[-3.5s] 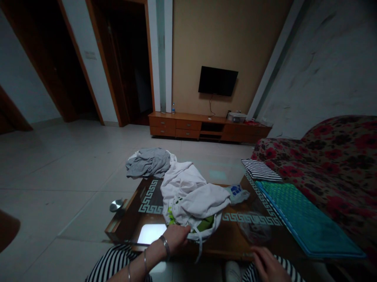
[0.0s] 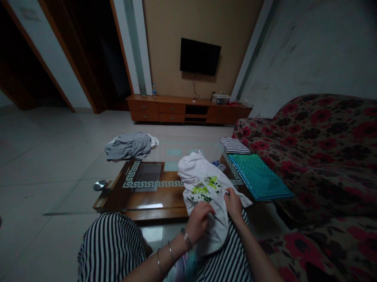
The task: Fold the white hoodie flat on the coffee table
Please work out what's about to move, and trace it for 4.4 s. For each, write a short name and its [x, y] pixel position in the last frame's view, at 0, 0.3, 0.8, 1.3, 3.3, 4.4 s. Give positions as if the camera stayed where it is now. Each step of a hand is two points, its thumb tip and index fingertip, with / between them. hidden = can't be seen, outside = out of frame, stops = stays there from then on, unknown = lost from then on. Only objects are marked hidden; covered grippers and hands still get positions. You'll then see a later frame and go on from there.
white hoodie with green print: [207, 193] [206, 188] [203, 195] [179, 205] [177, 168] [174, 180]
left hand: [206, 220]/[216, 215] [189, 209]/[196, 202] [142, 167]/[146, 162] [152, 174]/[154, 175] [136, 128]/[137, 128] [163, 211]/[166, 213]
right hand: [226, 194]/[224, 191] [226, 193]/[224, 190] [257, 183]/[253, 178] [214, 176]/[214, 178] [212, 128]/[211, 130] [191, 213]/[191, 212]

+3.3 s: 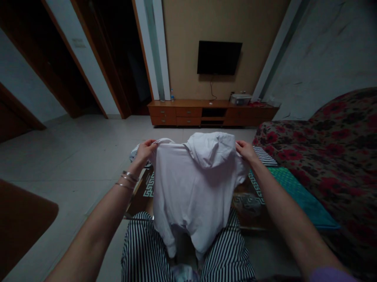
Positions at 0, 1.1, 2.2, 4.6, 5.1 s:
white hoodie with green print: [194, 186] [191, 195] [198, 214] hidden [196, 252]
left hand: [156, 145]/[157, 144] [181, 229]/[183, 230] [166, 280]/[170, 276] unknown
right hand: [233, 144]/[232, 145] [208, 236]/[209, 232] outside unknown

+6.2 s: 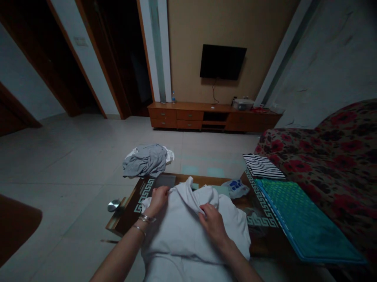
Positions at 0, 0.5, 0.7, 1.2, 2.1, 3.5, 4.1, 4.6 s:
white hoodie with green print: [193, 233] [191, 265] [192, 272] [192, 280] outside [190, 272] outside outside
left hand: [165, 194]/[169, 190] [188, 229]/[194, 231] [185, 237]/[188, 237] [193, 254]/[199, 242] [158, 229]/[153, 228] [169, 235]/[171, 239] [166, 250]/[168, 255] [151, 241]/[148, 243]
right hand: [201, 217]/[197, 214] [205, 244]/[199, 245] [211, 249]/[206, 241] [222, 258]/[223, 260] [238, 243]/[244, 245] [211, 242]/[211, 248] [214, 281]/[211, 270] [238, 260]/[241, 259]

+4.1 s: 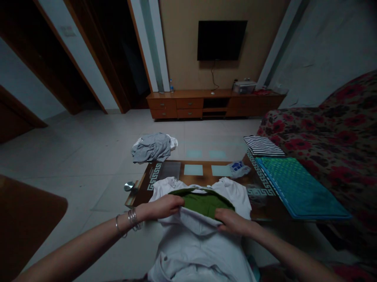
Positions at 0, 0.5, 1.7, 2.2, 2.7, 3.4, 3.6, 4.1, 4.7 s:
white hoodie with green print: [200, 235] [201, 235] [199, 219] [200, 213] [200, 213] [199, 206] [199, 206] [201, 202] [202, 200]
left hand: [178, 209]/[180, 213] [165, 206]/[162, 207] [172, 178]/[171, 177] [170, 171]/[167, 170] [163, 166]/[162, 165] [175, 158]/[176, 156] [175, 165]/[174, 166] [178, 164]/[176, 162] [178, 157]/[175, 158]
right hand: [218, 231]/[216, 224] [238, 217]/[240, 217] [226, 175]/[224, 172] [231, 170]/[231, 171] unknown

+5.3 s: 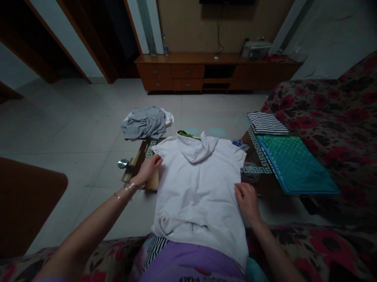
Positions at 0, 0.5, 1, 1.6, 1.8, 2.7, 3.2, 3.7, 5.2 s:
white hoodie with green print: [199, 192] [200, 199] [196, 216] [194, 201] [193, 196] [195, 197] [194, 195] [194, 189] [195, 193]
left hand: [160, 162]/[160, 163] [150, 248]/[158, 241] unknown
right hand: [236, 190]/[233, 186] [252, 268]/[236, 248] outside [198, 158]/[194, 157] [203, 156]/[197, 155] [225, 161]/[222, 161] [228, 154]/[223, 149] [226, 148]/[227, 149] [237, 156]/[244, 154]

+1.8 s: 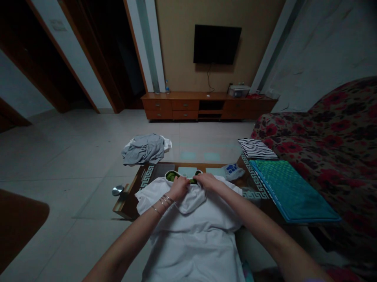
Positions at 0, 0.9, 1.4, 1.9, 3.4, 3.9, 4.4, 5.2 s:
white hoodie with green print: [191, 227] [193, 228] [193, 226] [193, 220] [194, 224] [194, 223] [193, 216] [192, 213]
left hand: [188, 188]/[189, 185] [169, 186]/[168, 187] [161, 180]/[166, 175] [165, 170]/[161, 172] [152, 180]/[147, 178] [151, 179]/[150, 173] [197, 192]/[199, 191] [194, 190]/[194, 185]
right hand: [201, 182]/[195, 181] [222, 186]/[220, 187] [225, 180]/[220, 174] [223, 173]/[224, 174] [234, 181]/[241, 179] [237, 181]/[238, 178] [198, 177]/[196, 177] [194, 174]/[190, 171]

